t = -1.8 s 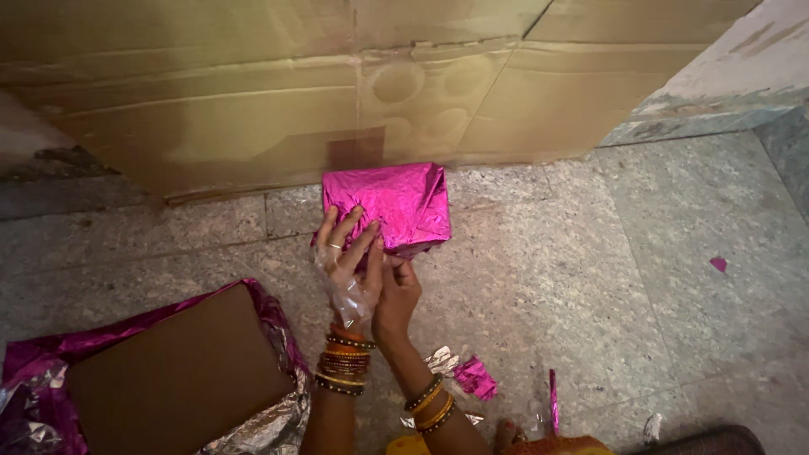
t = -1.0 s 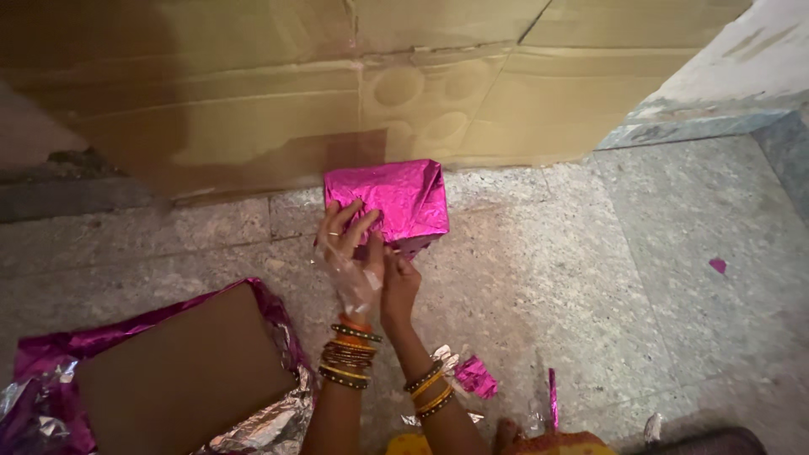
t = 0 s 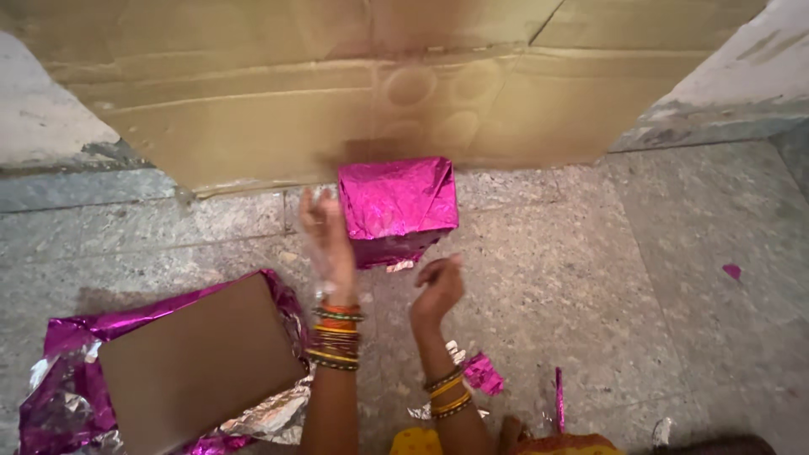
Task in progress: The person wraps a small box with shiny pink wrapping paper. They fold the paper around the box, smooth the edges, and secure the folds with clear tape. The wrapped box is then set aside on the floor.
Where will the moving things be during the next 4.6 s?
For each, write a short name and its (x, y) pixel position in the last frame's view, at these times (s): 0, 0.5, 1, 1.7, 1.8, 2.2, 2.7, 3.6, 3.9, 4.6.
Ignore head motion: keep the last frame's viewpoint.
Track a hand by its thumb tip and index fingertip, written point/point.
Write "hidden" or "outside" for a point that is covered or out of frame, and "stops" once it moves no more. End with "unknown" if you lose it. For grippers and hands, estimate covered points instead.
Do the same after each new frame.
small box wrapped in shiny pink paper: (397, 210) (395, 217) (361, 231) (340, 225) (325, 223) (314, 230) (363, 230) (379, 225) (377, 222) (371, 221)
left hand: (334, 206)/(304, 187) (325, 252)/(334, 223) (345, 275)/(346, 250) (342, 285)/(356, 265) (339, 280)/(359, 262) (267, 339)/(243, 306) (323, 259)/(301, 226) (385, 258)/(334, 214) (364, 253)/(339, 216) (379, 249)/(297, 212)
right hand: (458, 260)/(431, 271) (462, 243)/(447, 227) (477, 266)/(462, 196) (418, 307)/(433, 237) (397, 302)/(416, 230) (347, 292)/(372, 235) (423, 226)/(423, 196) (398, 215)/(402, 212) (409, 235)/(392, 214) (395, 226)/(406, 187)

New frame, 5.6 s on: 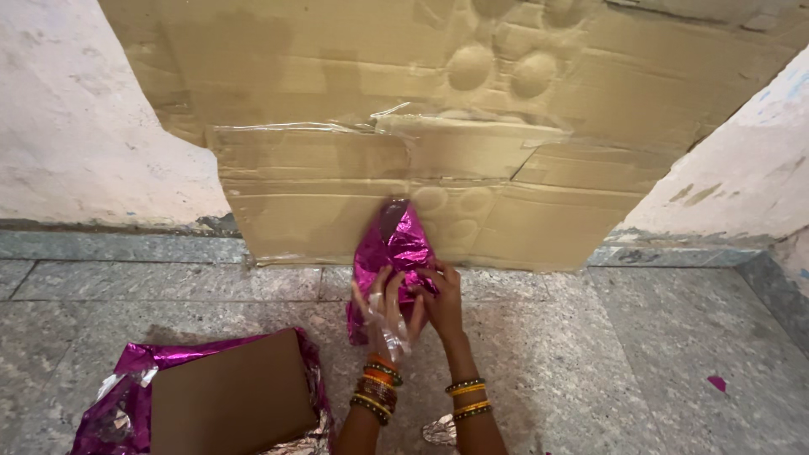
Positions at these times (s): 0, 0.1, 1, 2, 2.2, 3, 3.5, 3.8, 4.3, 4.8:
left hand: (419, 295)/(398, 271) (425, 272)/(400, 248) (398, 249)/(390, 217) (331, 226)/(333, 209) (324, 295)/(336, 275) (389, 310)/(405, 290) (415, 304)/(409, 286) (432, 311)/(421, 283) (433, 296)/(415, 287) (431, 294)/(418, 289)
right hand: (413, 290)/(419, 274) (417, 288)/(426, 266) (407, 294)/(426, 276) (406, 291)/(427, 267) (407, 288)/(427, 265) (422, 281)/(412, 274) (422, 292)/(427, 269) (436, 274)/(437, 261) (415, 230)/(422, 230) (409, 216)/(411, 208)

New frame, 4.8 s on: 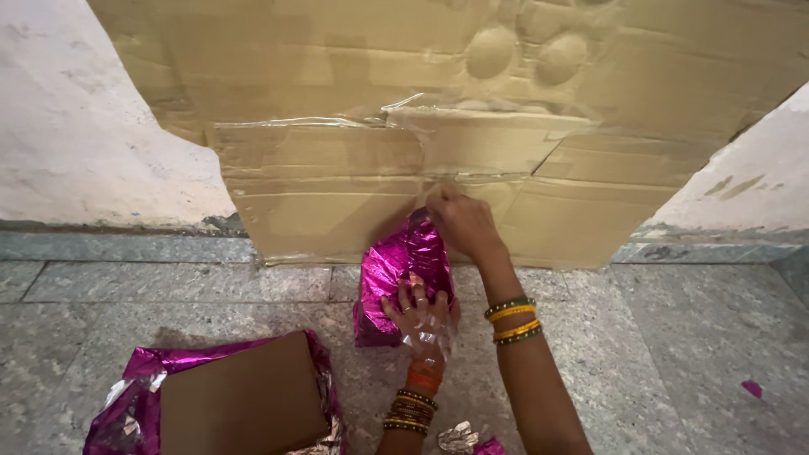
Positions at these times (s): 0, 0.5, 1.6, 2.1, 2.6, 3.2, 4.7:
left hand: (454, 300)/(439, 294) (455, 302)/(437, 295) (409, 293)/(407, 274) (393, 286)/(381, 258) (354, 287)/(354, 274) (395, 300)/(386, 294) (406, 300)/(382, 299)
right hand: (431, 218)/(433, 210) (425, 235)/(437, 226) (415, 275)/(414, 272) (400, 282)/(394, 279) (401, 286)/(392, 279) (407, 288)/(395, 279) (409, 299)/(416, 292)

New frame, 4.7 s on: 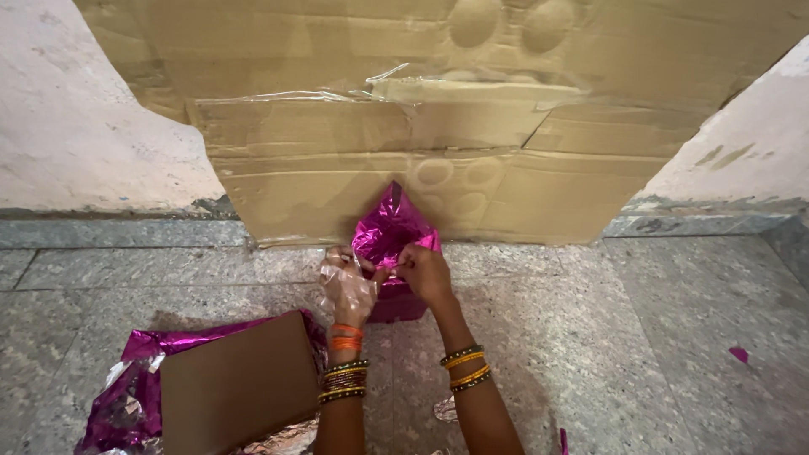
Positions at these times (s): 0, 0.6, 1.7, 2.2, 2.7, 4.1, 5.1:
left hand: (392, 271)/(369, 272) (382, 264)/(352, 254) (372, 262)/(349, 240) (356, 252)/(352, 239) (307, 254)/(320, 229) (387, 289)/(382, 277) (392, 292)/(396, 275)
right hand: (396, 271)/(403, 264) (384, 228)/(392, 183) (390, 291)/(387, 271) (394, 285)/(383, 273) (395, 287)/(385, 275) (401, 285)/(390, 272) (389, 301)/(387, 291)

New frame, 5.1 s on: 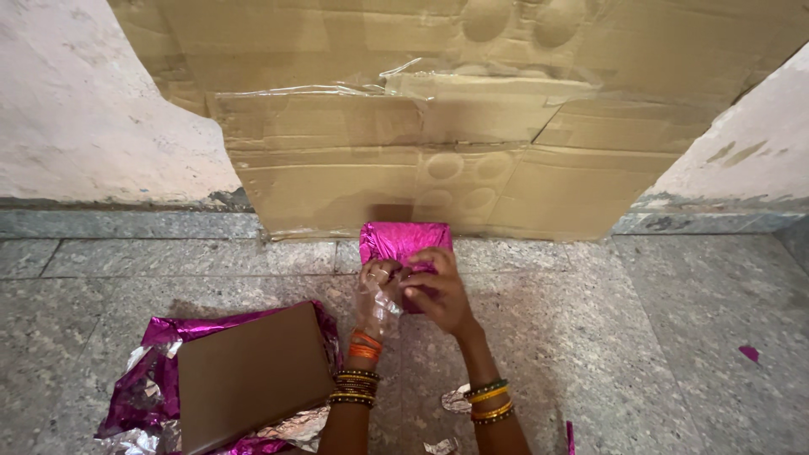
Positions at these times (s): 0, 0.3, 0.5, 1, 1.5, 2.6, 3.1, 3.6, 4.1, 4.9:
strip of clear tape: hidden hidden (393, 308) (422, 272) (411, 270) hidden hidden (411, 257) (412, 259) (409, 250)
left hand: (405, 284)/(409, 268) (408, 281)/(407, 269) (409, 283)/(406, 271) (408, 276)/(413, 268) (408, 279)/(412, 267) (403, 289)/(415, 257) (406, 285)/(412, 250) (383, 257)/(371, 238) (408, 270)/(404, 260) (406, 273)/(403, 267)
right hand: (403, 292)/(401, 283) (378, 304)/(380, 287) (382, 311)/(386, 304) (433, 276)/(433, 268) (416, 271)/(428, 254) (420, 280)/(417, 270) (420, 281)/(417, 271) (451, 265)/(458, 243) (419, 262)/(413, 249) (412, 244)/(414, 240)

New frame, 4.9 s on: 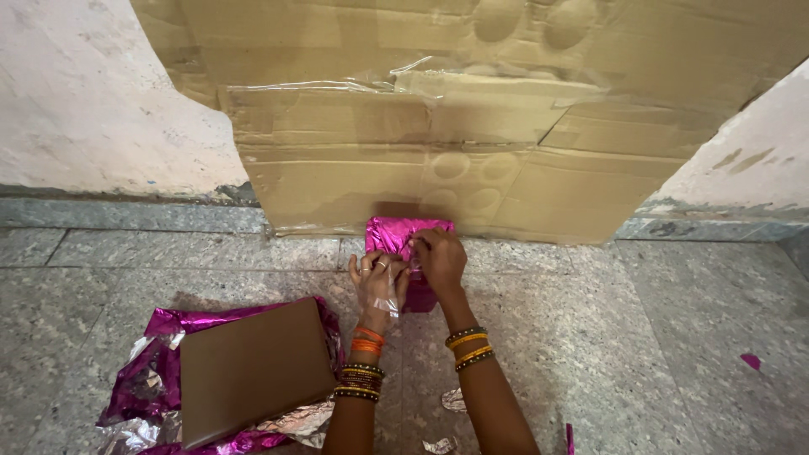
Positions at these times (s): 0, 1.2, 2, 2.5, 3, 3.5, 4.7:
left hand: (408, 270)/(405, 265) (405, 257)/(411, 242) (403, 267)/(406, 254) (406, 268)/(405, 265) (403, 266)/(408, 262) (409, 273)/(410, 263) (405, 278)/(402, 268)
right hand: (415, 241)/(417, 238) (421, 273)/(412, 259) (423, 261)/(424, 256) (429, 253)/(431, 251) (411, 262)/(417, 260) (426, 268)/(414, 256) (414, 267)/(416, 260)

